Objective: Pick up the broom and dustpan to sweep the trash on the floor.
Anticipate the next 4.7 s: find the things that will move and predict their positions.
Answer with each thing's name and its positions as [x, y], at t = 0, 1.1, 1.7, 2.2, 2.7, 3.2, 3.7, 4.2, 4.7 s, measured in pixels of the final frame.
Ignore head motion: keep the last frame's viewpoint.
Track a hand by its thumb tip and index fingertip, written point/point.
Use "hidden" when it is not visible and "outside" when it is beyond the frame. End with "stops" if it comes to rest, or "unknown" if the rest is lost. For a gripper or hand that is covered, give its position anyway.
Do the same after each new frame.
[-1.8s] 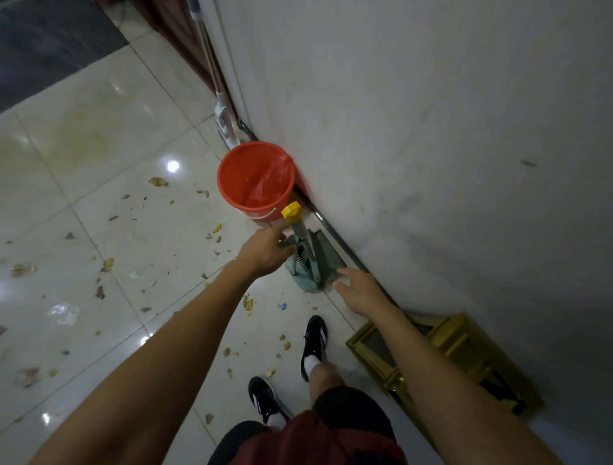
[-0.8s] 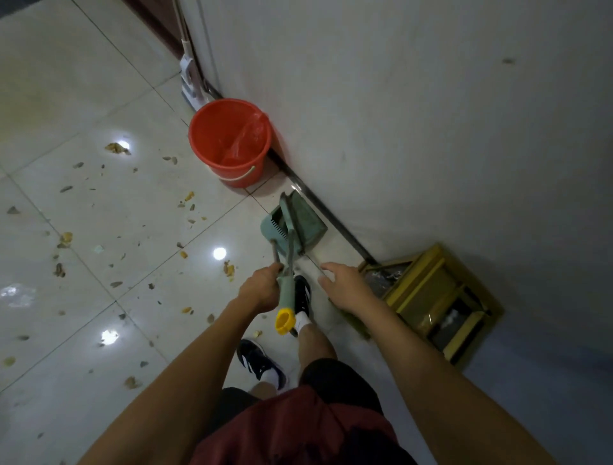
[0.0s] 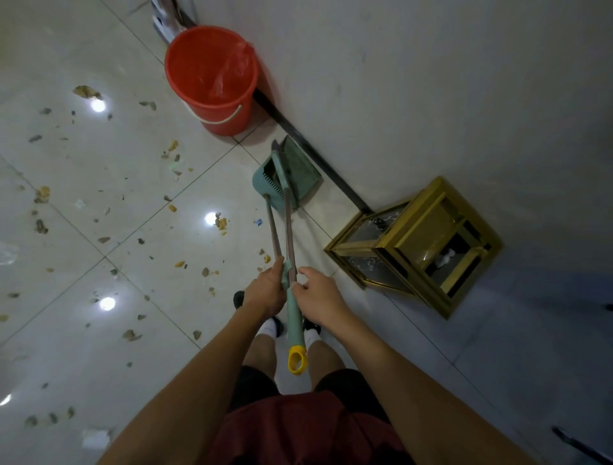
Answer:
green broom with yellow tip: [289, 235] [300, 227] [312, 222] [282, 193] [302, 188] [289, 229] [215, 299] [197, 335] [296, 321]
green long-handled dustpan: [285, 178] [264, 180] [241, 196] [202, 216] [216, 212] [198, 247] [136, 319] [121, 364] [193, 362]
left hand: [289, 287]/[280, 256] [297, 284]/[295, 262] [239, 262]/[240, 243] [196, 266]/[196, 255] [209, 253]/[206, 238] [186, 287]/[183, 271] [113, 369]/[118, 361] [110, 415]/[114, 405] [169, 414]/[172, 402]
right hand: [294, 279]/[297, 269] [314, 289]/[319, 261] [334, 280]/[334, 258] [306, 234]/[310, 219] [322, 218]/[323, 210] [303, 281]/[305, 270] [226, 356]/[236, 338] [235, 374]/[232, 358] [314, 369]/[312, 350]

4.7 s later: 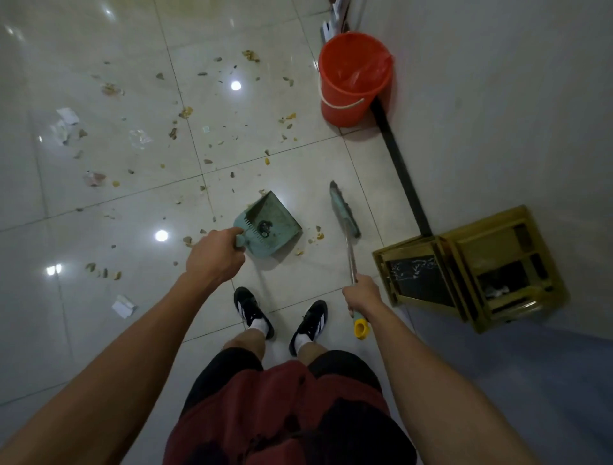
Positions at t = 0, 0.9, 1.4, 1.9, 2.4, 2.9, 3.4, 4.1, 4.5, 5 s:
green broom with yellow tip: [350, 249] [210, 242] [179, 256] [271, 289] [236, 275] [140, 237] [85, 228] [100, 263] [150, 293] [213, 287]
green long-handled dustpan: [267, 226] [139, 231] [109, 263] [166, 293] [147, 271] [59, 247] [5, 268] [67, 332] [151, 364] [224, 344]
left hand: [239, 246]/[242, 242] [109, 252]/[117, 251] [84, 294]/[95, 286] [133, 324]/[140, 320] [115, 297]/[122, 295] [35, 280]/[45, 276] outside/[1, 295] [84, 370]/[87, 361] [171, 392]/[161, 386] [244, 367]/[236, 365]
right hand: [347, 293]/[349, 284] [199, 281]/[209, 280] [192, 295]/[186, 293] [270, 333]/[272, 327] [236, 317]/[238, 313] [157, 270]/[152, 268] [120, 254]/[117, 253] [147, 250]/[145, 254] [186, 271]/[190, 274] [243, 266]/[245, 264]

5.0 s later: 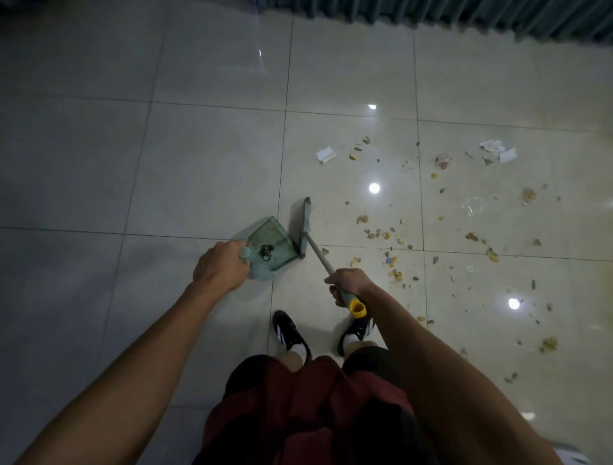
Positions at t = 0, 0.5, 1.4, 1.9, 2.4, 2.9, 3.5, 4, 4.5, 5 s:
green broom with yellow tip: [318, 252] [366, 261] [490, 269] [484, 240] [381, 169] [343, 120] [353, 118] [369, 159] [422, 222] [452, 256]
green long-handled dustpan: [267, 248] [317, 255] [455, 258] [441, 233] [334, 165] [307, 112] [314, 95] [324, 117] [371, 162] [416, 205]
flat white paper scrap: [326, 154] [326, 154] [326, 154] [326, 154] [326, 154] [326, 154] [352, 93] [373, 131] [433, 197] [419, 225]
left hand: [242, 261]/[247, 252] [293, 273]/[296, 269] [423, 258]/[423, 259] [408, 235]/[409, 235] [308, 170]/[311, 169] [281, 119]/[284, 119] [287, 94]/[291, 97] [297, 110]/[301, 113] [349, 155]/[354, 154] [392, 181]/[398, 186]
right hand: [328, 284]/[328, 286] [396, 294]/[395, 293] [519, 308]/[510, 305] [505, 285]/[500, 282] [406, 213]/[408, 215] [365, 155]/[366, 161] [370, 148]/[368, 153] [378, 195]/[378, 197] [426, 265]/[422, 265] [443, 296]/[441, 293]

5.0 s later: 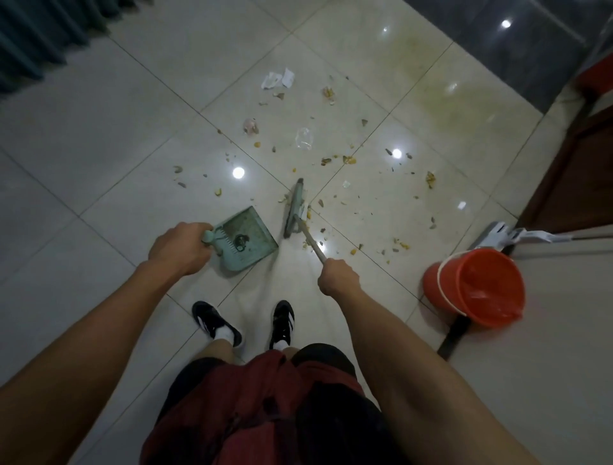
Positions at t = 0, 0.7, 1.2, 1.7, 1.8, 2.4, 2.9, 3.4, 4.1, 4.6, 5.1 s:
green broom with yellow tip: [310, 238] [162, 189] [103, 157] [106, 124] [112, 125] [158, 162] [245, 201] [279, 197] [176, 108] [152, 57] [169, 43]
green long-handled dustpan: [242, 241] [68, 211] [8, 173] [28, 128] [31, 129] [53, 150] [157, 180] [212, 193] [76, 99] [83, 39] [96, 15]
flat white paper scrap: [281, 210] [298, 212] stops
left hand: [201, 247]/[211, 243] [45, 236]/[56, 228] outside outside outside/[2, 148] [15, 162]/[31, 159] [122, 188]/[133, 185] [169, 184]/[173, 186] [41, 100]/[59, 103] [47, 42]/[58, 47] [61, 11]/[74, 18]
right hand: [333, 275]/[331, 271] [203, 219]/[210, 218] [140, 182]/[149, 183] [146, 149]/[149, 146] [150, 149]/[153, 148] [183, 195]/[188, 196] [268, 243]/[269, 239] [297, 247]/[298, 241] [205, 148]/[210, 149] [181, 93]/[185, 95] [190, 73]/[195, 77]

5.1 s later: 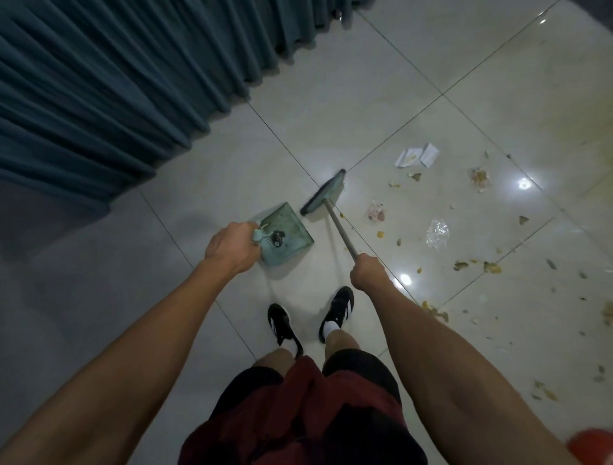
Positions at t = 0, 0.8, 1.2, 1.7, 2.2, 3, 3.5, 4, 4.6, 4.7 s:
green broom with yellow tip: [338, 224] [344, 315] [395, 381] [452, 448] [397, 361] [349, 206] [384, 169] [393, 212] [409, 310] [418, 335]
green long-handled dustpan: [281, 236] [265, 292] [312, 349] [384, 432] [331, 363] [293, 210] [334, 165] [331, 179] [355, 249] [365, 272]
crumpled pinkish wrapper: [376, 212] [376, 212] [376, 212] [376, 212] [376, 212] [376, 212] [376, 212] [376, 212] [422, 271] [426, 285]
left hand: [250, 244]/[259, 240] [237, 295]/[248, 290] [284, 352]/[295, 344] [348, 408]/[350, 414] [302, 353]/[304, 351] [260, 207]/[262, 210] [294, 160]/[299, 163] [302, 165]/[308, 167] [332, 231]/[336, 235] [342, 253]/[345, 258]
right hand: [359, 271]/[360, 265] [358, 371]/[360, 364] [408, 448]/[408, 434] outside [411, 430]/[410, 416] [370, 261]/[371, 254] [405, 212]/[403, 203] [404, 261]/[405, 257] [407, 369]/[406, 361] [413, 395]/[413, 386]

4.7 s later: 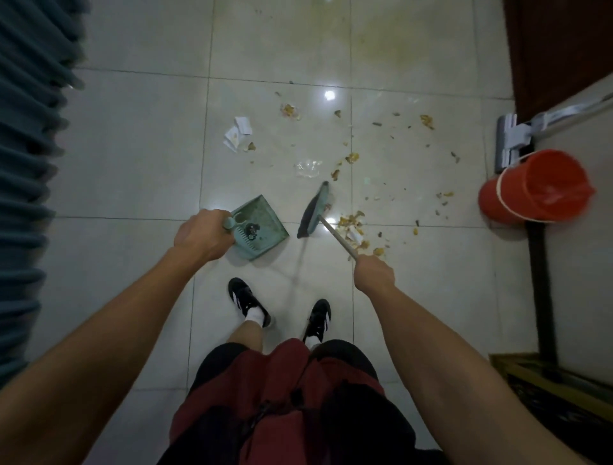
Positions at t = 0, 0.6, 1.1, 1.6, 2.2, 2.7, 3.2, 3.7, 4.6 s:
green broom with yellow tip: [334, 233] [374, 242] [288, 191] [209, 128] [201, 73] [219, 88] [274, 127] [348, 187] [302, 122]
green long-handled dustpan: [255, 228] [315, 249] [206, 214] [132, 147] [135, 67] [143, 68] [186, 92] [276, 145] [226, 94]
crumpled white paper: [238, 133] [238, 133] [238, 133] [238, 133] [238, 133] [208, 58] [323, 159] [363, 219] [363, 219]
crumpled pinkish wrapper: [329, 207] [358, 216] [358, 216] [358, 216] [358, 216] [358, 216] [358, 216] [358, 216] hidden
clear plastic scrap: [308, 168] [308, 168] [308, 168] [308, 168] [308, 168] [308, 168] [277, 106] [359, 159] hidden
left hand: [225, 232]/[231, 233] [282, 240]/[285, 242] [171, 196]/[170, 200] [93, 152]/[102, 150] [95, 69]/[95, 68] [109, 64]/[116, 65] [156, 86]/[165, 89] [251, 130]/[256, 132] [202, 79]/[209, 80]
right hand: [367, 269]/[364, 265] [402, 289]/[399, 280] [322, 234]/[321, 229] [250, 164]/[251, 160] [234, 95]/[233, 96] [248, 113]/[249, 115] [296, 156]/[297, 158] [364, 224]/[363, 222] [316, 162]/[320, 163]

